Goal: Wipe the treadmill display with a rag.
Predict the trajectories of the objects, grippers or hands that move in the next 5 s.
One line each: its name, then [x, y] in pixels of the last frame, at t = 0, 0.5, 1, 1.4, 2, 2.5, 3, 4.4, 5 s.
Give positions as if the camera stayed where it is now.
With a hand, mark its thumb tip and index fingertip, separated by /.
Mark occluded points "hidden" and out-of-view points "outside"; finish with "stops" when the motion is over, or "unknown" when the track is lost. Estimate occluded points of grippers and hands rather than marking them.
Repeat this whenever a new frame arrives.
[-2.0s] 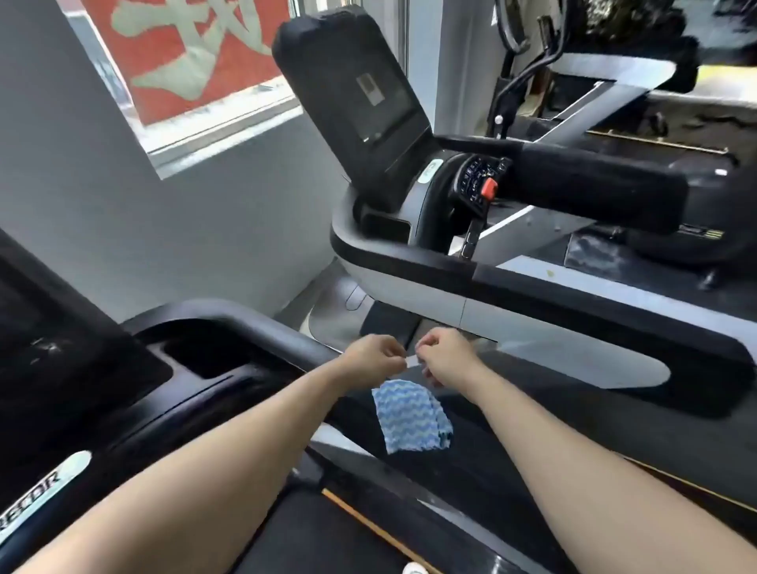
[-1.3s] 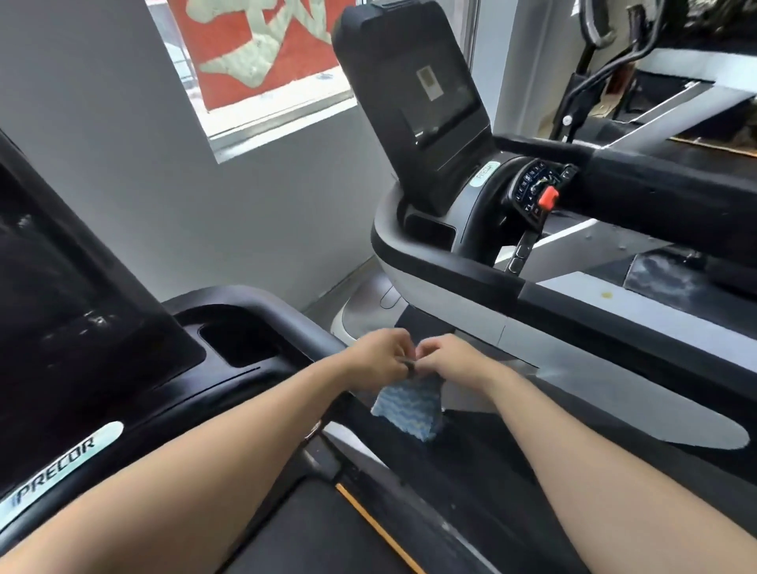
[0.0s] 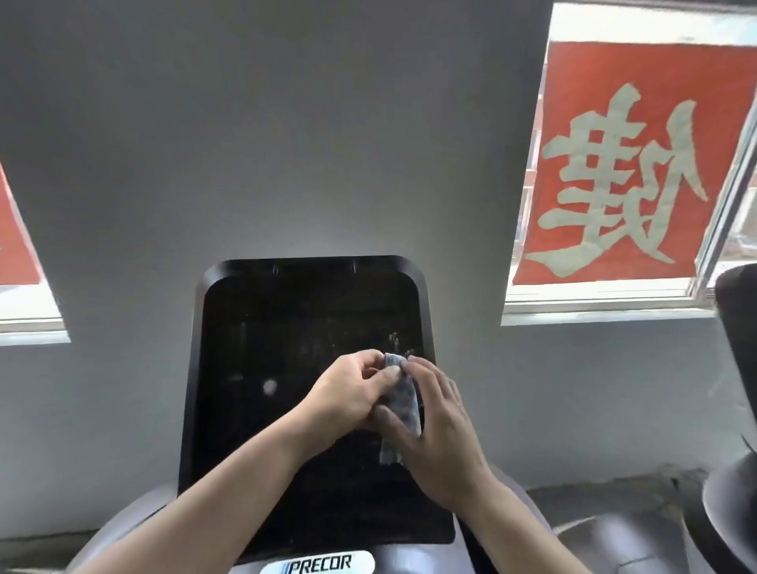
blue and white patterned rag: [400, 405] [368, 372] [389, 306] [394, 309] [391, 316] [388, 316] [384, 305] [381, 369] [385, 360]
left hand: [398, 367]/[403, 373] [359, 361]/[364, 355] [301, 293]/[305, 264] [316, 295]/[313, 262] stops
right hand: [379, 406]/[397, 362] [381, 371]/[377, 350] [405, 324]/[395, 306] [407, 335]/[405, 310] [408, 340]/[404, 318] [404, 342]/[398, 318] [401, 327]/[392, 305] [386, 393]/[378, 371] [389, 387]/[383, 359]

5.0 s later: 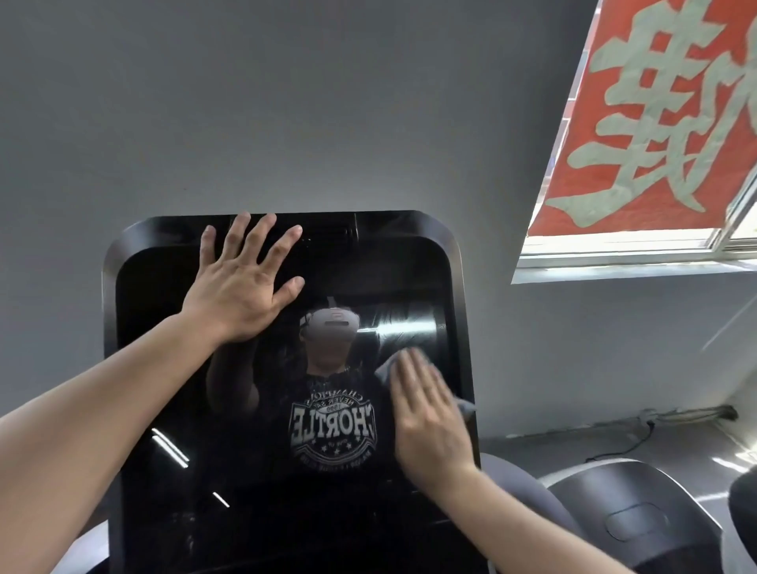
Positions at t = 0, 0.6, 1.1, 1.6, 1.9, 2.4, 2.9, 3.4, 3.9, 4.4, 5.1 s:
blue and white patterned rag: [412, 379] [427, 371] [405, 403] [425, 421] [430, 436] [421, 435] [432, 464] [419, 465] [427, 501] [446, 498] [450, 509]
right hand: [413, 411]/[403, 366] [437, 406]/[428, 366] [426, 436]/[410, 395] [428, 455]/[420, 409] [430, 477]/[423, 424] [442, 482]/[429, 428] [436, 522]/[424, 446] [440, 518]/[425, 459] [430, 554]/[421, 487] [463, 561]/[449, 493] [448, 548]/[456, 497]

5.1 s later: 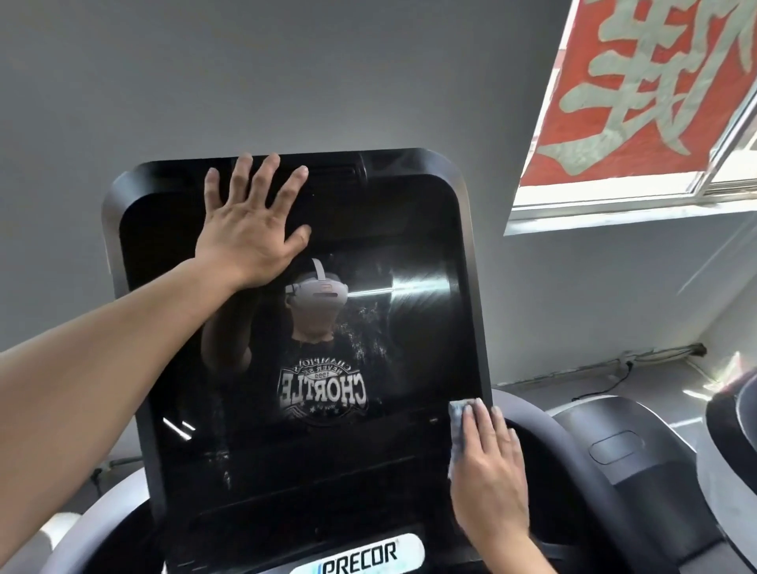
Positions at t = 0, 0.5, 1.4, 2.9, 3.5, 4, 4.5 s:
blue and white patterned rag: [465, 432] [404, 434] [412, 248] [359, 248] [367, 258] [409, 240] [376, 292]
right hand: [466, 464]/[470, 421] [417, 453]/[409, 408] [408, 273]/[405, 234] [360, 284]/[341, 248] [366, 296]/[349, 257] [410, 269]/[397, 232] [387, 336]/[360, 293]

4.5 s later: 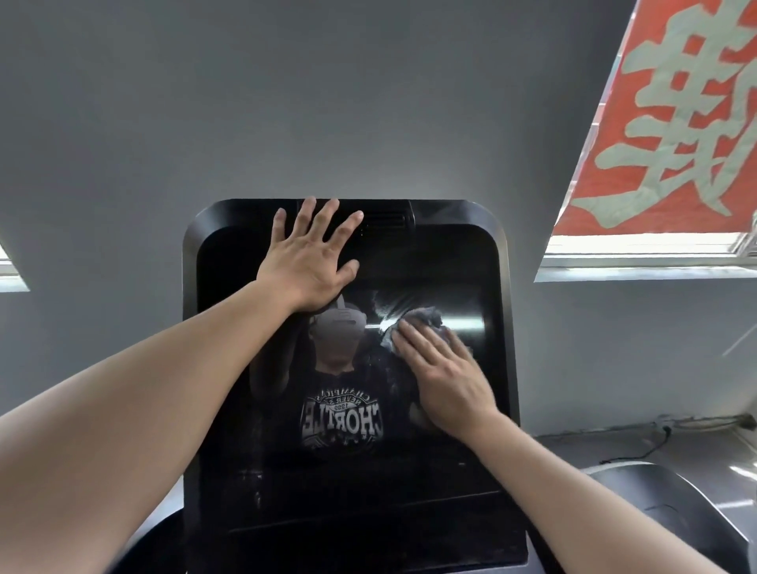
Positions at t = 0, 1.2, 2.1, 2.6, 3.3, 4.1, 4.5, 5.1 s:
blue and white patterned rag: [416, 330] [431, 360] [460, 353] [419, 427] [421, 451] [425, 463] [412, 470] [391, 437]
left hand: [357, 258]/[356, 206] [357, 261]/[356, 207] [327, 335]/[332, 285] [328, 344]/[331, 285] [328, 344]/[332, 285] [329, 343]/[331, 286] [328, 335]/[324, 286] [373, 455]/[379, 427]
right hand: [423, 374]/[400, 329] [427, 404]/[414, 350] [467, 391]/[447, 349] [425, 468]/[394, 431] [429, 498]/[397, 451] [430, 514]/[400, 462] [408, 521]/[385, 471] [457, 348]/[449, 318]

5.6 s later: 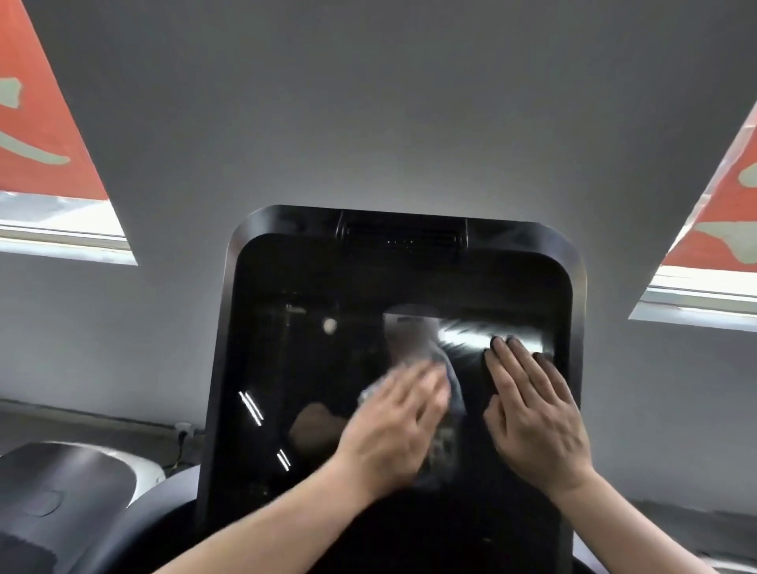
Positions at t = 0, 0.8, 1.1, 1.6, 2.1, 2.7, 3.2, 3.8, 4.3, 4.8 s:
blue and white patterned rag: [423, 388] [428, 375] [433, 375] [409, 394] [393, 482] [418, 464] [426, 396] [386, 529] [408, 536] [388, 562]
left hand: [424, 411]/[438, 374] [436, 404]/[462, 372] [428, 355]/[443, 348] [398, 377]/[414, 393] [375, 476]/[413, 446] [329, 500]/[348, 443] [294, 434]/[313, 376] [298, 443]/[314, 377] stops
right hand: [501, 393]/[498, 352] [501, 395]/[497, 352] [492, 385]/[489, 360] [413, 399]/[410, 406] [407, 445]/[415, 418] [452, 450]/[444, 427] [429, 432]/[419, 383] outside/[369, 531] outside/[384, 530] outside/[359, 560]

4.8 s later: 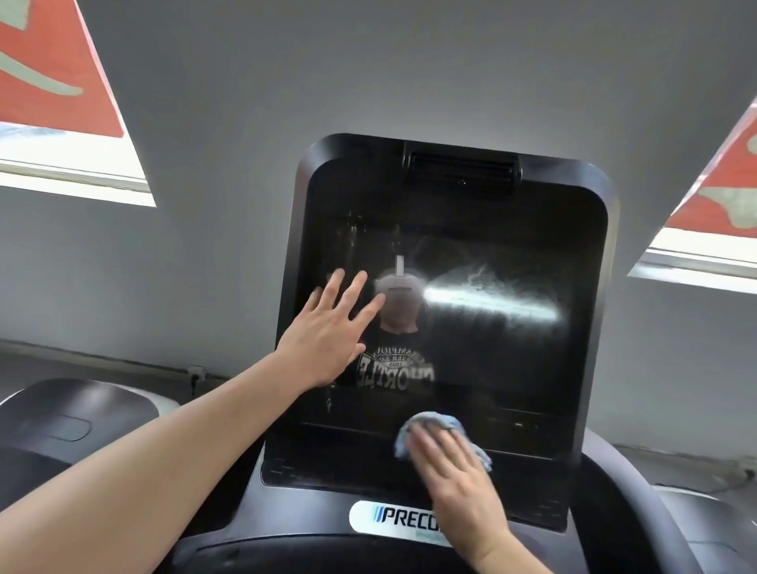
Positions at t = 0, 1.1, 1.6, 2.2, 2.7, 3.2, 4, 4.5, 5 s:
blue and white patterned rag: [438, 439] [441, 335] [440, 252] [394, 217] [365, 227] [367, 226] [369, 206] [366, 219] [397, 269]
left hand: [364, 343]/[380, 288] [364, 342]/[381, 288] [358, 341]/[379, 288] [362, 338]/[382, 283] [360, 339]/[380, 286] [357, 337]/[379, 289] [363, 327]/[378, 286] [373, 235]/[371, 207] [389, 297]/[404, 265]
right hand: [439, 474]/[413, 438] [435, 367]/[413, 333] [448, 281]/[427, 251] [394, 242]/[382, 207] [368, 250]/[351, 218] [367, 254]/[354, 217] [367, 233]/[354, 200] [437, 240]/[425, 210] [437, 245]/[425, 211]

